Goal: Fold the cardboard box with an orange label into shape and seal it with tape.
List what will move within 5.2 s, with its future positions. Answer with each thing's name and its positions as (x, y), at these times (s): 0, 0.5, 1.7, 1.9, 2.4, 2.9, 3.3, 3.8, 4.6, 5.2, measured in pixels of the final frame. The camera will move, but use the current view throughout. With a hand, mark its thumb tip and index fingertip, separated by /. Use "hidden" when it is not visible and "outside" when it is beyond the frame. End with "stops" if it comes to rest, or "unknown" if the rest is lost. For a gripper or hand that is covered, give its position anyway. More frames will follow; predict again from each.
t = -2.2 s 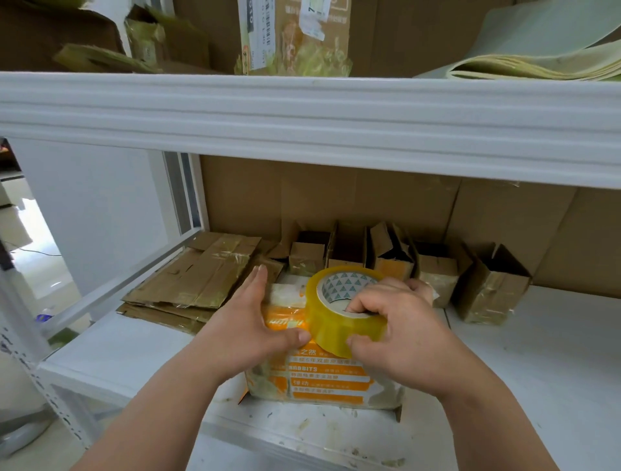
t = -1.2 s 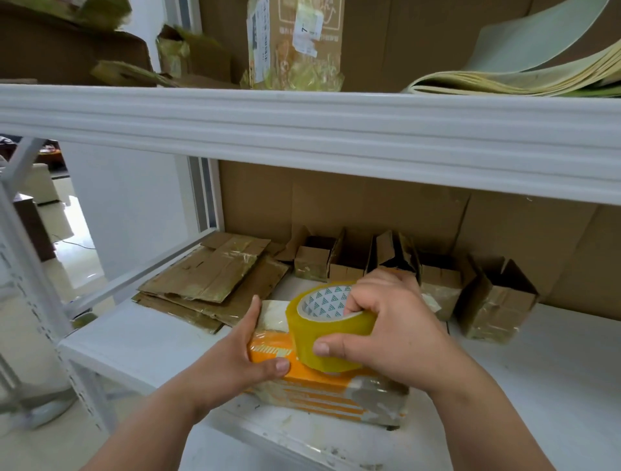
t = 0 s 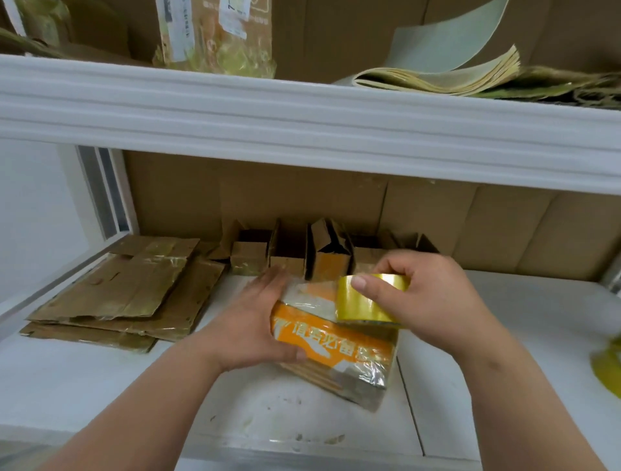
cardboard box with orange label: (328, 345) (337, 352) (349, 348) (350, 349) (364, 342) (354, 342) (353, 339) (317, 318) (310, 317) (305, 318)
yellow tape roll: (373, 299) (402, 322) (468, 354) (460, 361) (457, 364) (452, 364) (452, 363) (402, 374) (368, 388) (385, 403)
left hand: (306, 354)/(289, 260) (319, 364)/(300, 272) (321, 367)/(312, 277) (321, 365)/(315, 280) (380, 362)/(356, 290) (355, 318)/(332, 287) (377, 320)/(350, 283) (363, 371)/(335, 292) (331, 361)/(313, 301) (308, 357)/(313, 306)
right hand: (353, 275)/(373, 289) (392, 303)/(404, 319) (455, 310)/(454, 320) (439, 314)/(452, 330) (433, 320)/(450, 333) (432, 325)/(449, 338) (425, 324)/(446, 335) (407, 351)/(395, 349) (388, 401)/(361, 387) (389, 389)/(381, 398)

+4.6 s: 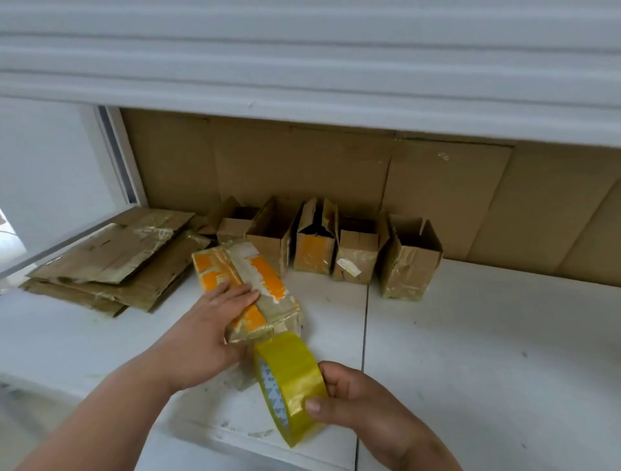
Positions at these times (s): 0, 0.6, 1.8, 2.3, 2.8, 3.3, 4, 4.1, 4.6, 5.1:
cardboard box with orange label: (248, 301) (248, 301) (258, 296) (260, 295) (253, 295) stops
yellow tape roll: (290, 387) (299, 407) (300, 392) stops
green utility knife: hidden hidden (298, 317) (310, 334) (335, 315) (345, 299) (314, 310) (314, 310) (295, 321) (287, 324)
left hand: (256, 351)/(262, 284) (246, 343)/(257, 290) (288, 354)/(254, 307) (291, 357)/(257, 308) (279, 344)/(252, 315) (280, 351)/(251, 356) (291, 369)/(270, 352) (289, 363)/(257, 346) (285, 360)/(273, 350) (285, 360)/(272, 351)
right hand: (301, 405)/(291, 384) (303, 392)/(299, 401) (305, 332)/(294, 328) (312, 333)/(314, 326) (334, 330)/(329, 304) (336, 306)/(342, 302) (310, 324)/(307, 307) (308, 319)/(309, 309) (292, 326)/(283, 324) (281, 332)/(275, 331)

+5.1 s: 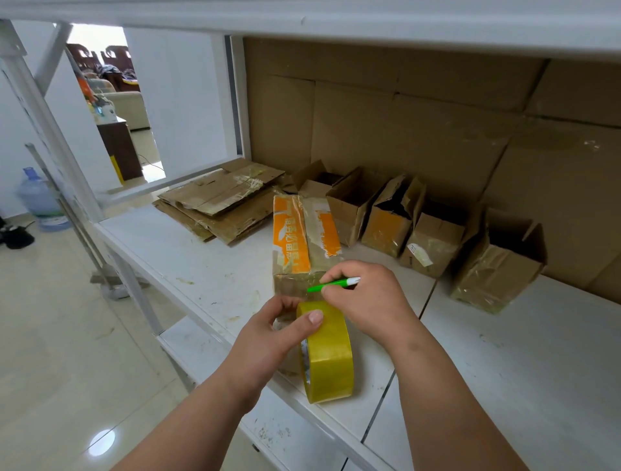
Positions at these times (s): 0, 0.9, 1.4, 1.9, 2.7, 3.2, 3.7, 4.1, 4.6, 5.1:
yellow tape roll: (326, 351) (326, 348) (325, 350) (326, 353) (328, 351) (322, 351) (317, 334) (309, 307) (362, 294) (418, 268)
green utility knife: (332, 285) (367, 299) hidden hidden hidden hidden hidden hidden (389, 331) (389, 331)
left hand: (318, 313)/(313, 305) (317, 310)/(314, 304) (317, 318)/(314, 305) (306, 253)/(306, 235) (301, 273)/(309, 246) (324, 292)/(324, 277) (298, 279)/(294, 286) (264, 256)/(266, 271) (244, 232)/(244, 246) (237, 240)/(239, 247)
right hand: (325, 290)/(319, 286) (362, 302)/(356, 300) (319, 296)/(319, 302) (321, 302)/(328, 299) (327, 296)/(331, 296) (314, 294)/(318, 297) (308, 305)/(308, 284) (330, 326)/(315, 302) (395, 289)/(364, 273) (402, 230)/(397, 239)

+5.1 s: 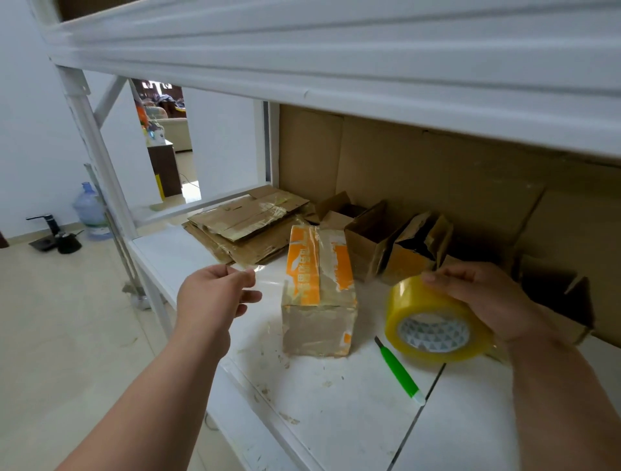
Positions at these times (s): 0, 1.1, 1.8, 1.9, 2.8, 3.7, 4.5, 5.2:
cardboard box with orange label: (319, 289) (319, 289) (319, 289) (319, 289) (307, 285) (310, 283) (286, 273) (281, 269)
yellow tape roll: (437, 320) (391, 347) (392, 350) (393, 351) (376, 351) (369, 355) (317, 352) (289, 348)
left hand: (250, 273)/(251, 280) (276, 309)/(277, 321) (281, 297)/(294, 301) (280, 297)/(291, 296) (286, 314)/(296, 293) (308, 318)/(294, 300) (245, 272)/(250, 250) (269, 296)/(264, 270)
right hand: (420, 278)/(416, 285) (358, 301)/(359, 299) (352, 309)/(352, 302) (351, 310)/(353, 302) (338, 301)/(360, 318) (321, 308)/(359, 322) (287, 336)/(299, 285) (296, 335)/(291, 342)

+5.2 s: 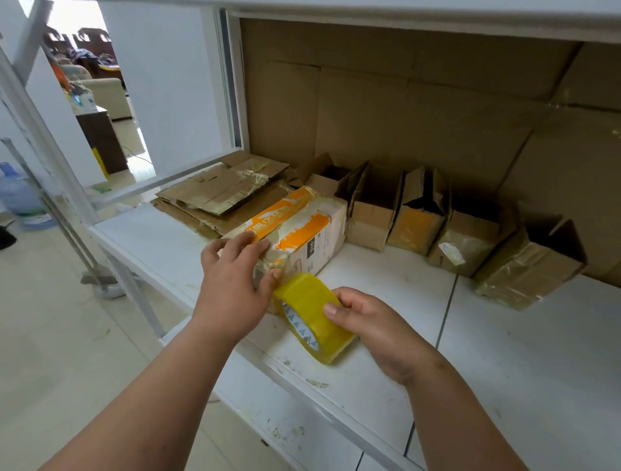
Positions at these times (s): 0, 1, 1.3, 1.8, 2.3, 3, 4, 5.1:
yellow tape roll: (313, 318) (305, 328) (308, 330) (308, 327) (310, 326) (308, 327) (311, 334) (307, 329)
green utility knife: (417, 339) (417, 339) (397, 319) (363, 285) (310, 270) (280, 276) (339, 283) (348, 289)
left hand: (277, 268)/(267, 242) (263, 271)/(248, 241) (278, 278)/(241, 245) (289, 286)/(275, 294) (287, 289)/(283, 295) (285, 291)/(282, 293) (294, 297)/(289, 296) (248, 255)/(244, 229)
right hand: (320, 305)/(312, 312) (323, 336)/(311, 320) (351, 317)/(338, 308) (377, 287)/(371, 289) (304, 272)/(295, 267) (290, 267)/(279, 274) (341, 285)/(327, 269) (311, 278)/(315, 281)

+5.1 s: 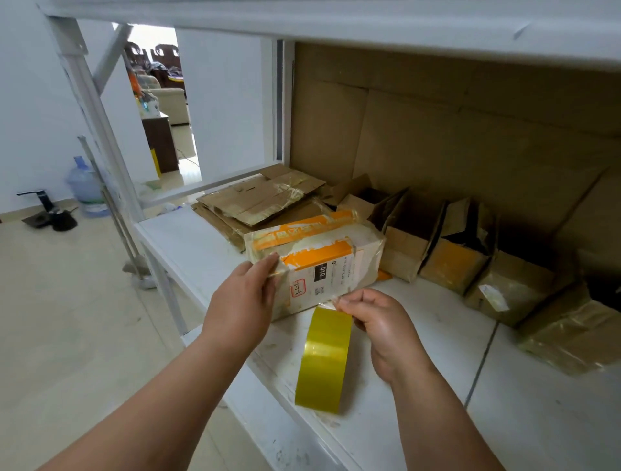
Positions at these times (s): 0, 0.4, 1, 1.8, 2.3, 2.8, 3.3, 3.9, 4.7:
cardboard box with orange label: (315, 262) (300, 263) (272, 260) (281, 277) (301, 295) (332, 311) (341, 305) stops
yellow tape roll: (324, 358) (338, 337) (334, 347) (344, 367) (390, 404) (423, 424) (428, 449) (403, 401) (456, 427)
left hand: (273, 272)/(273, 244) (227, 274)/(242, 248) (214, 246)/(215, 245) (260, 248)/(225, 235) (285, 263)/(263, 245) (316, 284)/(303, 256) (431, 367)/(407, 361) (356, 309)/(351, 332) (252, 265)/(252, 278)
right hand: (334, 305)/(338, 308) (347, 285)/(348, 293) (329, 290)/(329, 299) (332, 307)/(344, 315) (387, 334)/(386, 336) (410, 354)/(419, 363) (413, 357)/(426, 371) (454, 466)/(411, 394) (522, 410)/(448, 362)

